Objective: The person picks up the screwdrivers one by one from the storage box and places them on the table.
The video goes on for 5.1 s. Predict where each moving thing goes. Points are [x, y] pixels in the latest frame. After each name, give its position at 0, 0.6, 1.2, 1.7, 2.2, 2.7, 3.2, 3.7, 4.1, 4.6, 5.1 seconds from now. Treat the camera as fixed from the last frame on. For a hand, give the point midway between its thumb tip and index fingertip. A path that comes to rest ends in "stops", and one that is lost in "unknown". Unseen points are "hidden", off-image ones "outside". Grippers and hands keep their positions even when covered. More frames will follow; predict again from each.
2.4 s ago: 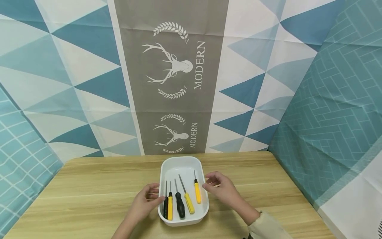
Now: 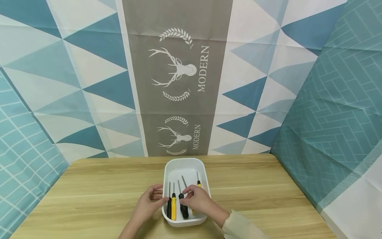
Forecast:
all-yellow-handled screwdriver with long shaft: [186, 185] [186, 185] [186, 185] [186, 185] [186, 185] [188, 185] [188, 185] [188, 182] [192, 180] stops

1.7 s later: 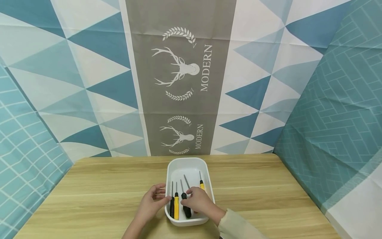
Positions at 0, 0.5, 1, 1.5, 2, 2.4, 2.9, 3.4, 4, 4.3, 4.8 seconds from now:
all-yellow-handled screwdriver with long shaft: [188, 185] [188, 185] [193, 185] [192, 185] [192, 182] [196, 180] [198, 180] [197, 183] [197, 183] [193, 184] [193, 184]

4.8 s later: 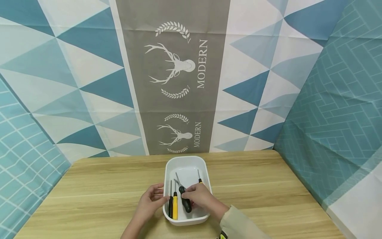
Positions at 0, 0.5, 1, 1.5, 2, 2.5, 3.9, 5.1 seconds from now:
large black-handled screwdriver: [184, 196] [186, 192] [190, 188] [194, 185] [201, 183] [204, 182] [215, 179] [221, 183]
right hand: [179, 197] [181, 194] [185, 189] [190, 186] [196, 184] [199, 182] [211, 180] [218, 184]

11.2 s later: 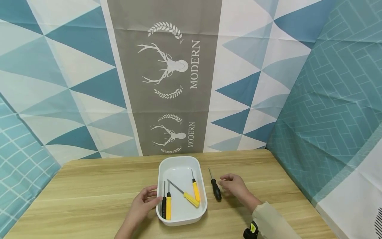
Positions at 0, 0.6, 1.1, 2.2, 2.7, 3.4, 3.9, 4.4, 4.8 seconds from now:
right hand: [217, 182] [213, 179] [209, 180] [198, 183] [194, 184] [186, 187] [180, 191] [175, 194] [172, 196]

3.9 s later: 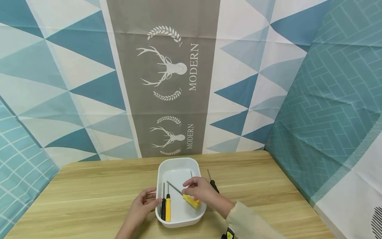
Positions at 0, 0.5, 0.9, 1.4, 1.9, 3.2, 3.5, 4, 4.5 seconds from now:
right hand: [179, 192] [174, 195] [171, 197] [168, 199] [166, 201] [164, 203] stops

